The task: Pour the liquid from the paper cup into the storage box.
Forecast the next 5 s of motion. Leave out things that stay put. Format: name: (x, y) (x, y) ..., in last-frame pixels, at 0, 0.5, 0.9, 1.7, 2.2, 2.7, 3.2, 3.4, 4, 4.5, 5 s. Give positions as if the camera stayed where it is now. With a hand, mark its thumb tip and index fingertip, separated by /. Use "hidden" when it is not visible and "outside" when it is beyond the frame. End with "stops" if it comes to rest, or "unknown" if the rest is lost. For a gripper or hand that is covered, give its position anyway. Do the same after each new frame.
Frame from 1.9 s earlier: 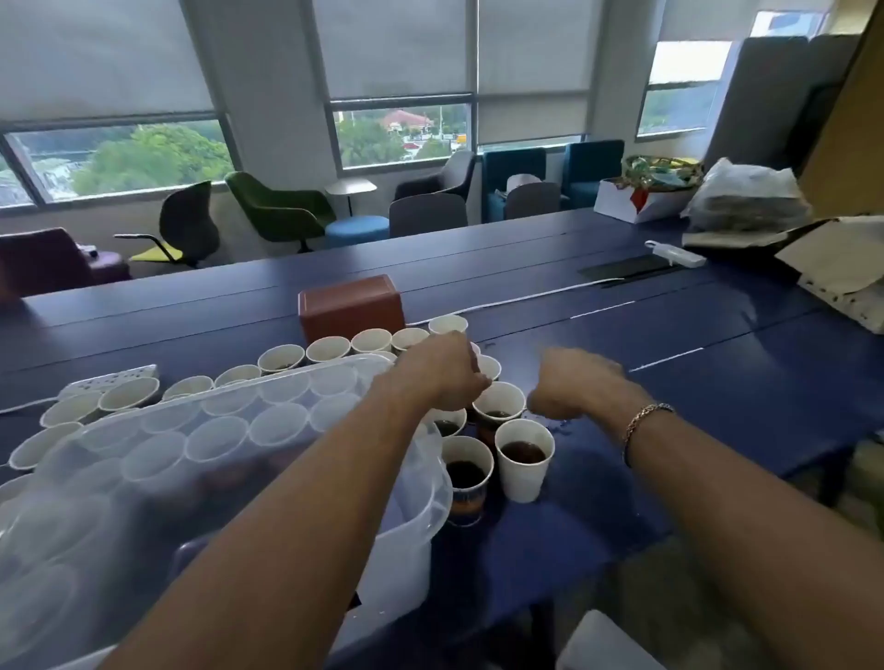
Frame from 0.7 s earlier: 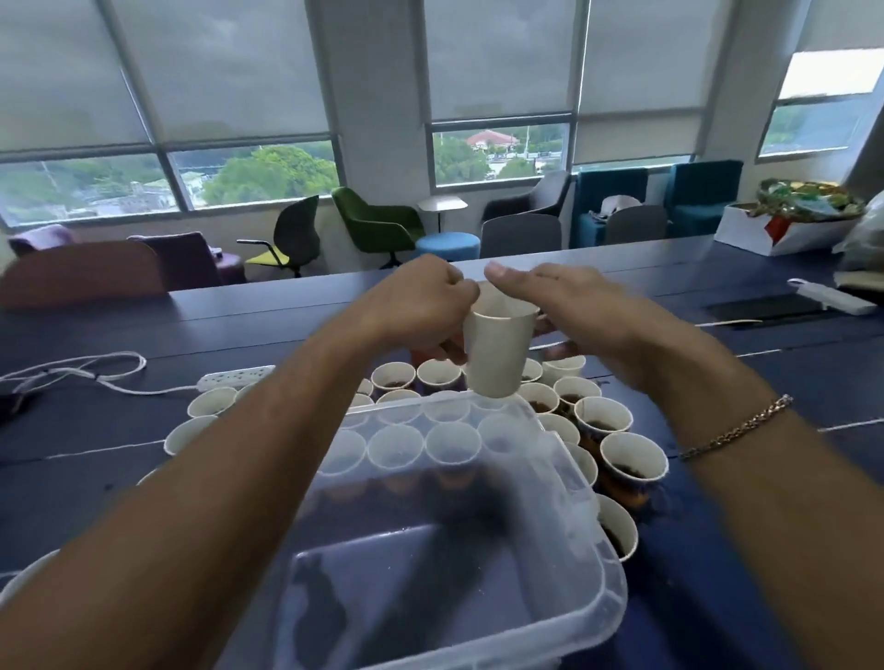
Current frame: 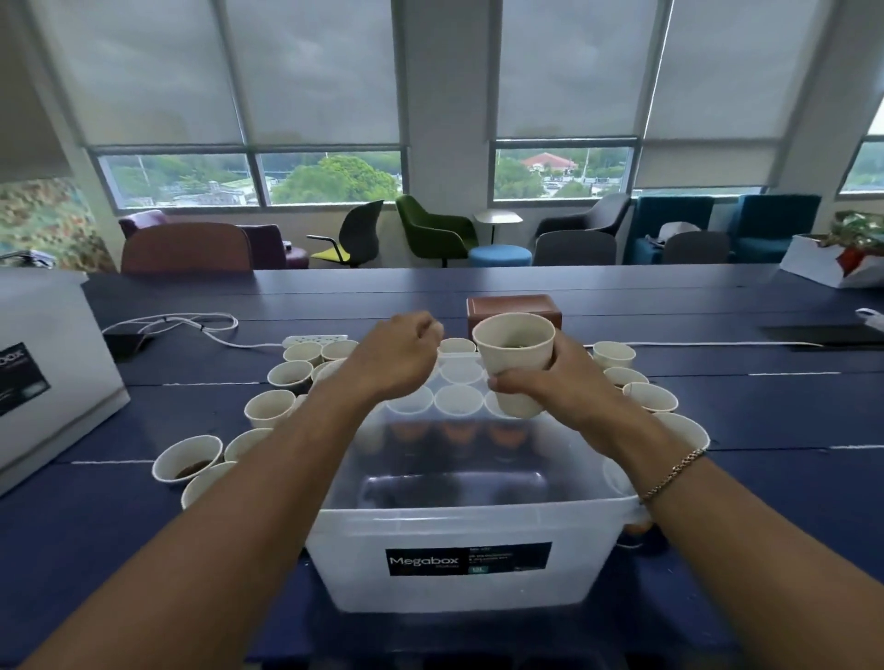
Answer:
plain white paper cup: (517, 363) (509, 367) (507, 384) (507, 375) (504, 377) (501, 377) (498, 379) (498, 378) (495, 383) (489, 375) (617, 335)
left hand: (440, 319)/(442, 334) (416, 357)/(424, 344) (421, 361)/(425, 344) (422, 363)/(426, 343) (422, 370)/(425, 342) (420, 370)/(424, 342) (422, 373)/(424, 342) (426, 376)/(424, 342) (422, 385)/(423, 342) (425, 385)/(425, 344) (569, 291)/(569, 309)
right hand: (487, 379)/(504, 331) (492, 397)/(505, 344) (499, 416)/(503, 367) (501, 402)/(513, 352) (499, 403)/(512, 351) (498, 404)/(509, 346) (499, 406)/(506, 343) (499, 406)/(505, 341) (500, 412)/(499, 341) (502, 420)/(497, 344) (568, 357)/(611, 318)

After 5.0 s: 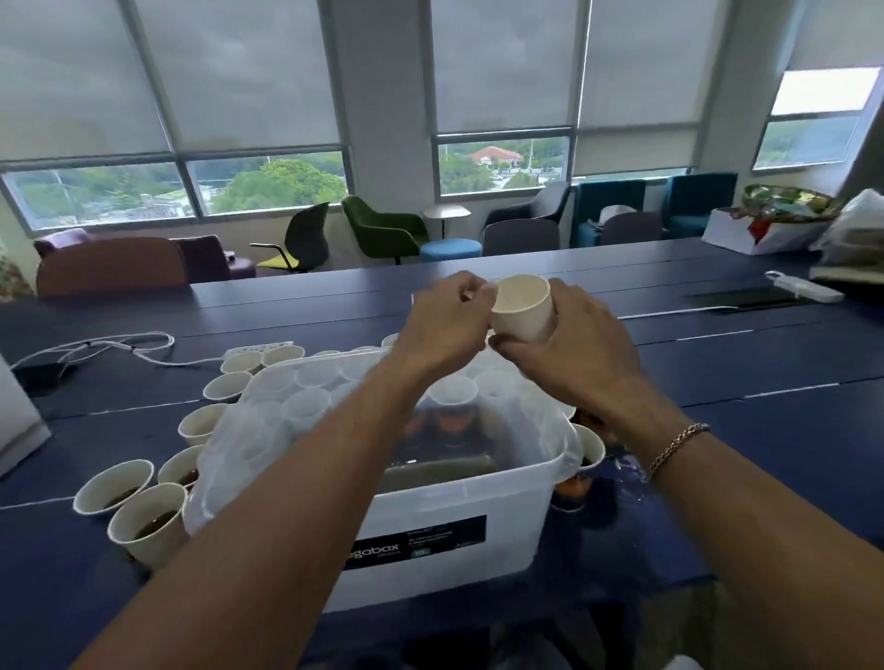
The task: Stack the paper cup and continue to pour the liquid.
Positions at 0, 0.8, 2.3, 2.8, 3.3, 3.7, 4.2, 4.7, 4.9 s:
plain white paper cup: (522, 309) (655, 466) (644, 450) stops
blue and orange patterned paper cup: (579, 467) (579, 467) (613, 386) (502, 307) (450, 348) (442, 358) (442, 371) (447, 357) (447, 355)
left hand: (489, 274)/(494, 292) (589, 360)/(585, 358) (589, 324)/(576, 357) (468, 251)/(472, 281) (364, 321)/(372, 336) (364, 352)/(370, 343) (363, 357)/(364, 339) (367, 361)/(363, 339) (369, 362)/(363, 340)
right hand: (493, 338)/(531, 297) (612, 441)/(648, 411) (622, 338)/(637, 341) (479, 299)/(495, 279) (423, 362)/(450, 309) (429, 397)/(444, 335) (435, 416)/(439, 350) (440, 391)/(452, 326) (441, 390)/(451, 323)

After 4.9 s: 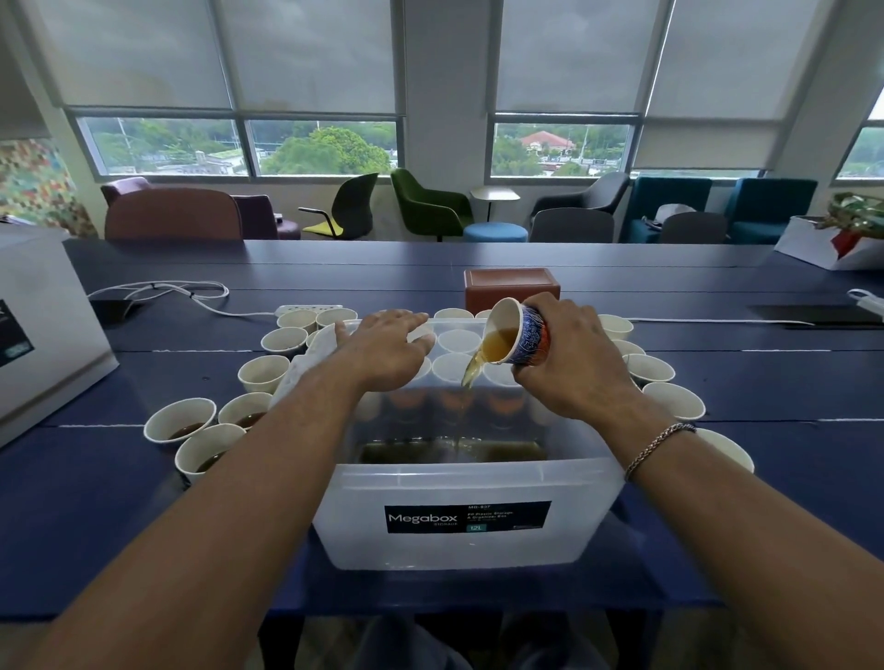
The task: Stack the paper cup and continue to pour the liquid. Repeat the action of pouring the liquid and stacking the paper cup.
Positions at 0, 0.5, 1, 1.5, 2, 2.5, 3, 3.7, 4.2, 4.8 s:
blue and orange patterned paper cup: (518, 333) (516, 335) (516, 336) (518, 330) (517, 329) (511, 333) (505, 333) (733, 329) (747, 454) (697, 446)
left hand: (432, 331)/(425, 309) (432, 333)/(424, 308) (432, 334)/(425, 308) (431, 335)/(425, 308) (428, 333)/(425, 308) (429, 335)/(426, 308) (429, 336)/(425, 310) (679, 270)/(670, 283) (726, 333)/(708, 327) (699, 337)/(686, 336)
right hand: (505, 369)/(523, 300) (505, 369)/(521, 300) (509, 369)/(521, 302) (511, 365)/(525, 296) (515, 363)/(525, 291) (515, 362)/(513, 289) (506, 364)/(511, 291) (669, 340)/(727, 266) (689, 452)/(742, 394) (696, 403)/(688, 395)

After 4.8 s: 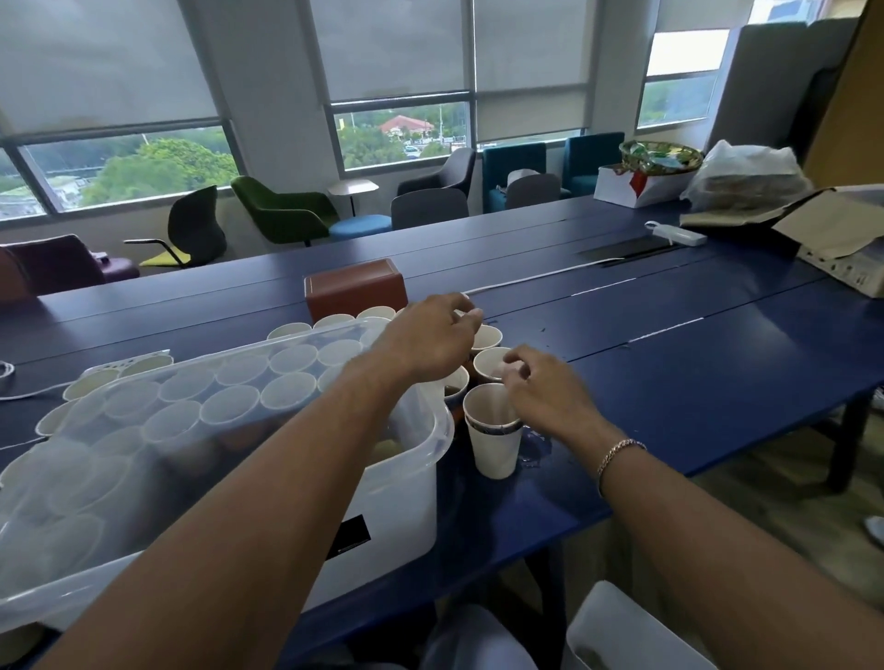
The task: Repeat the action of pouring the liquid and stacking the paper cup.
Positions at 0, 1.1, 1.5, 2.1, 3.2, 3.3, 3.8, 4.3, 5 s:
blue and orange patterned paper cup: (454, 391) (371, 270) (286, 304) (297, 354) (305, 366) stops
left hand: (480, 306)/(478, 306) (339, 211)/(349, 251) (221, 244)/(255, 270) (196, 378)/(211, 349) (202, 394)/(207, 344) (201, 394)/(206, 343) (205, 395)/(206, 343) stops
right hand: (504, 364)/(501, 357) (352, 247)/(378, 224) (253, 345)/(279, 285) (274, 384)/(296, 311) (301, 413)/(304, 336) (301, 413)/(303, 335) (309, 401)/(311, 325) (311, 398)/(311, 321) (312, 398)/(303, 322)

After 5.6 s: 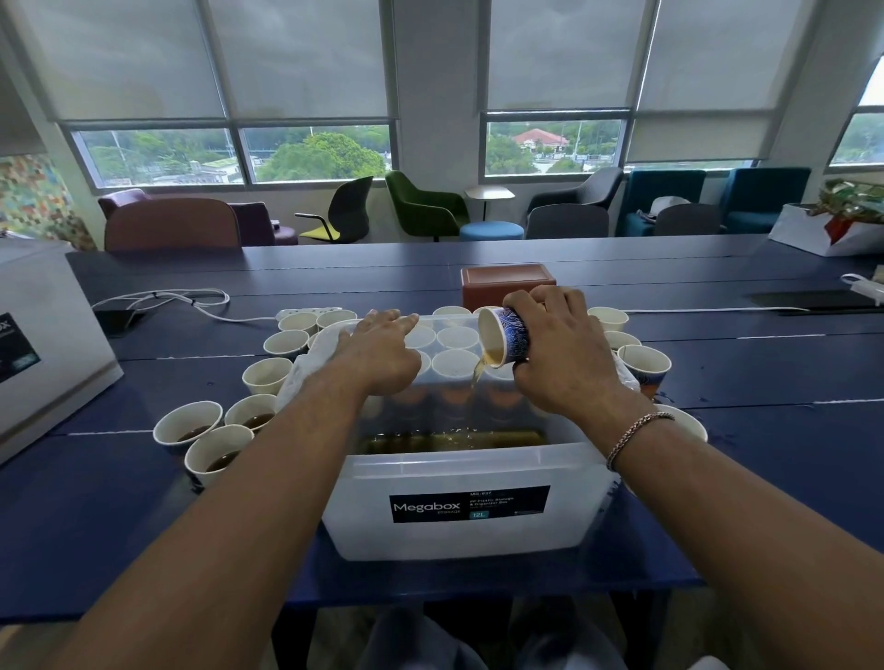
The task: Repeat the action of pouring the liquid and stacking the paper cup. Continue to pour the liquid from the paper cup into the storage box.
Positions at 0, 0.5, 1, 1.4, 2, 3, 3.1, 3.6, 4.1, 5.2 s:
blue and orange patterned paper cup: (506, 336) (508, 312) (605, 285) (712, 350) (683, 421) stops
blue and orange patterned paper cup: hidden hidden hidden (633, 395) (633, 395) (665, 325) (663, 304) (536, 317) (484, 325) (498, 346)
left hand: (414, 353)/(414, 308) (416, 352)/(416, 309) (569, 252)/(569, 256) (677, 312)/(672, 309) (636, 315)/(631, 321) (634, 239)/(609, 274) (631, 220)/(606, 269) (517, 270)/(508, 296) (441, 258)/(451, 293) (421, 331)/(416, 306)
right hand: (506, 365)/(509, 293) (505, 351)/(506, 277) (559, 315)/(614, 244) (667, 366)/(724, 301) (640, 355)/(646, 384) (660, 276)/(680, 295) (672, 248)/(677, 268) (543, 268)/(550, 277) (462, 342)/(482, 290) (492, 381)/(503, 320)

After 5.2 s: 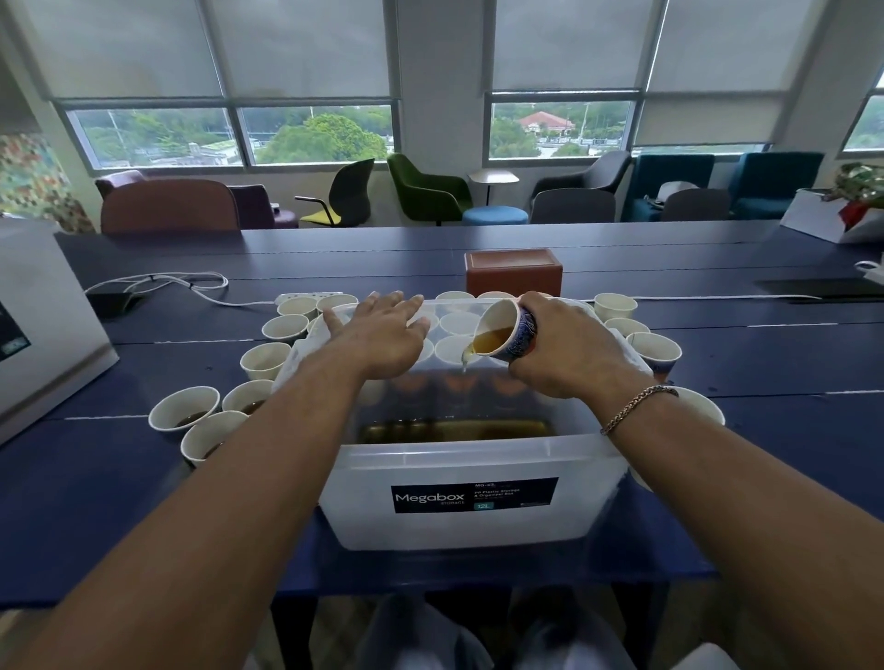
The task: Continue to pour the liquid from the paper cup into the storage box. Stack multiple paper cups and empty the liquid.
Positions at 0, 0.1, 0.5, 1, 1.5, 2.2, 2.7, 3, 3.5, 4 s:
blue and orange patterned paper cup: (506, 332) (506, 332) (508, 326) (513, 311) (513, 305) (501, 316) (600, 276) (710, 319) (686, 414) (669, 420)
left hand: (425, 316)/(419, 290) (424, 315)/(419, 290) (426, 315)/(419, 289) (428, 315)/(420, 289) (426, 316)/(418, 290) (426, 317)/(418, 290) (561, 224)/(565, 244) (688, 266)/(669, 250) (681, 315)/(664, 304) (661, 310)/(649, 305)
right hand: (498, 368)/(510, 305) (496, 367)/(511, 304) (504, 361)/(518, 297) (511, 345)/(525, 275) (515, 333)/(518, 259) (505, 344)/(514, 274) (570, 303)/(617, 220) (678, 311)/(715, 261) (658, 421)/(681, 375) (689, 364)/(666, 349)

